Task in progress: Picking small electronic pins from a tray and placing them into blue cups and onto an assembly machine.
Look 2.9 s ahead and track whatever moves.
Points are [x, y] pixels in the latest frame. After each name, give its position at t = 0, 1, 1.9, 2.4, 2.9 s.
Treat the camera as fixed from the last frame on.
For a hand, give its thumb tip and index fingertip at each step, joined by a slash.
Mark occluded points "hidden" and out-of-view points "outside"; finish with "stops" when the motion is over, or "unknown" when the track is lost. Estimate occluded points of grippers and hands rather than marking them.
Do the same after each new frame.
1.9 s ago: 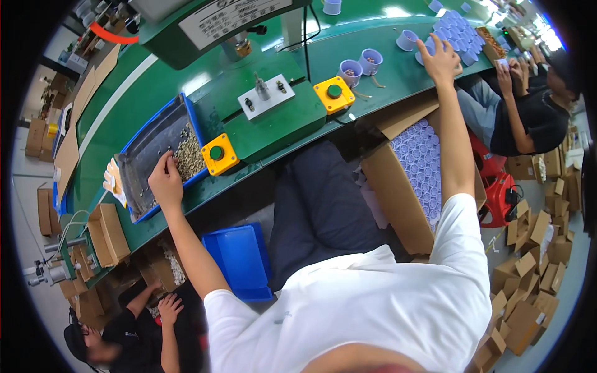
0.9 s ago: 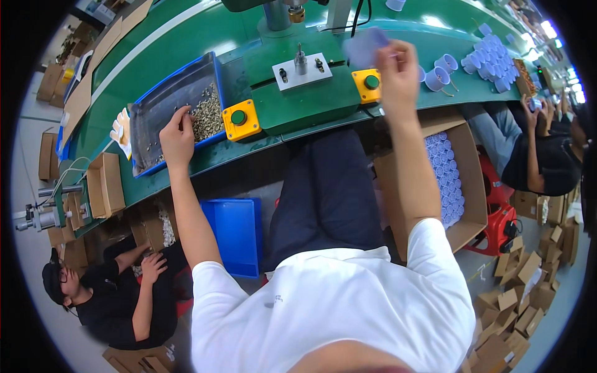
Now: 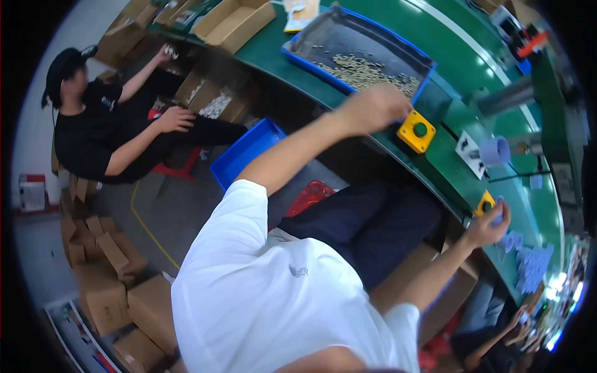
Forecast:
left hand: [402, 114]/[402, 110] [367, 75]/[370, 70] [476, 116]/[470, 103] [487, 136]/[481, 124] [488, 137]/[483, 125]
right hand: [499, 200]/[504, 198] [474, 193]/[481, 191] [482, 202]/[487, 198] stops

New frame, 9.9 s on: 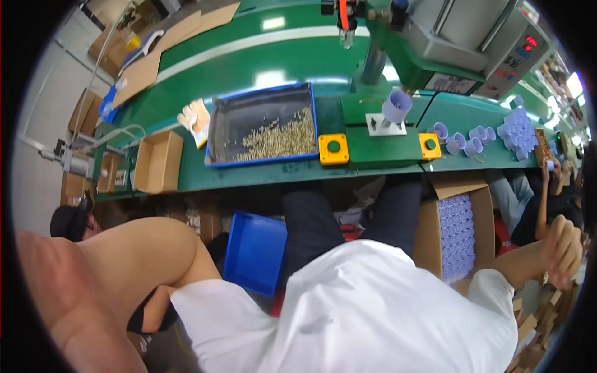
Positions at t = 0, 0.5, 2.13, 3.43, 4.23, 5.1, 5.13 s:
blue plastic cup with wire: [455, 144] [455, 144] [455, 144] [384, 98] [388, 102] stops
right hand: [554, 284]/[559, 282] [397, 122]/[413, 98] unknown

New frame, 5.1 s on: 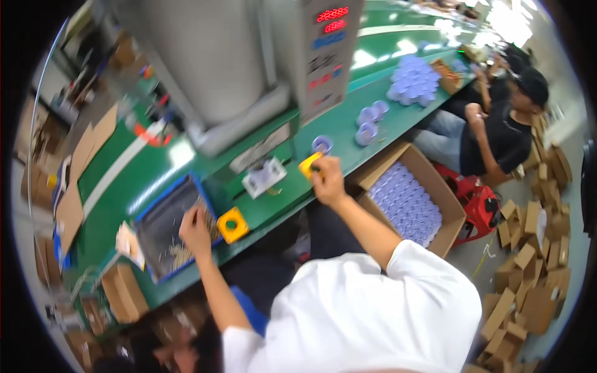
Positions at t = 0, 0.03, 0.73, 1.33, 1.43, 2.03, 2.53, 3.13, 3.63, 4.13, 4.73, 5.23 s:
blue plastic cup with wire: [262, 172] [262, 172] [262, 172] [262, 172] [262, 172] [262, 172] [262, 172] [255, 163] [301, 153] [330, 127] [334, 131] [317, 122]
left hand: [200, 210]/[198, 207] [202, 206]/[199, 203] [258, 163]/[252, 145] [235, 228]/[232, 224] [239, 225]/[237, 221] [216, 225]/[213, 220] [209, 221]/[205, 217] [206, 222]/[201, 218] stops
right hand: [314, 173]/[316, 163] [315, 172]/[317, 161] [316, 171]/[318, 160] [323, 179]/[322, 161] [323, 176]/[320, 161] [323, 175]/[325, 157] [320, 171]/[321, 155] [250, 175]/[258, 142] [294, 148]/[296, 136] [324, 124]/[323, 118] [338, 138]/[341, 137] [324, 127]/[321, 117]

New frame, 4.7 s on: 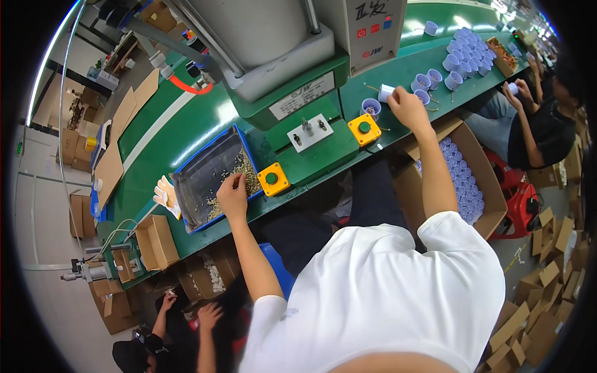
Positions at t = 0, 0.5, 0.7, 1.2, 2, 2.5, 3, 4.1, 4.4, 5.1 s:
blue plastic cup with wire: [387, 94] [369, 84] [378, 81] hidden hidden hidden hidden hidden hidden hidden
blue plastic cup with wire: [370, 108] [370, 108] [370, 108] [370, 108] [308, 117] [307, 116] [301, 124] stops
left hand: [243, 176]/[240, 175] [243, 175]/[240, 175] [244, 174]/[241, 174] [245, 175]/[241, 175] [242, 173]/[241, 171] [250, 169]/[248, 167] [273, 184]/[271, 181] [253, 172]/[250, 172] [249, 172]/[247, 171] [312, 114]/[307, 110]
right hand: [390, 102]/[394, 102] [377, 90]/[374, 79] [381, 85]/[375, 79] [383, 82]/[378, 81] [310, 131]/[315, 101] [312, 125]/[319, 108] [363, 126]/[365, 115] [374, 123]/[371, 116] [371, 124]/[370, 113] [372, 120]/[370, 110]

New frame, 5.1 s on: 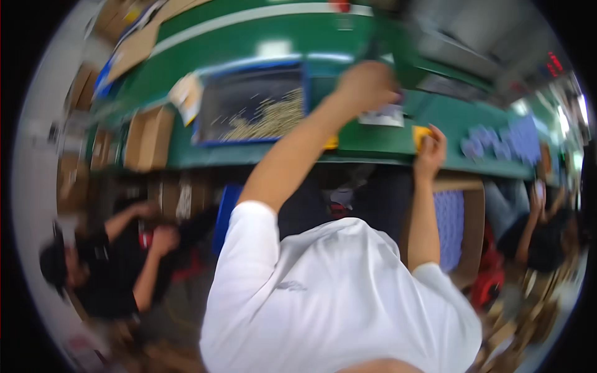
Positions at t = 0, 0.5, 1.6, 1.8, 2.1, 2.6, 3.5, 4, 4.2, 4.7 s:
left hand: [393, 97]/[388, 90] [387, 91]/[384, 87] [301, 104]/[293, 93] [303, 101]/[298, 91] [304, 90]/[307, 85] [289, 62]/[293, 56] [258, 90]/[264, 81] [295, 96]/[294, 93] [290, 108]/[285, 101] [281, 113]/[275, 103]
right hand: [428, 135]/[431, 126] [443, 118]/[441, 111] [451, 125]/[441, 116] [453, 123]/[446, 113] [452, 117]/[448, 103] [445, 96]/[440, 91] [460, 92]/[459, 90] [441, 118]/[446, 111] [426, 121]/[442, 130] [413, 132]/[429, 143]

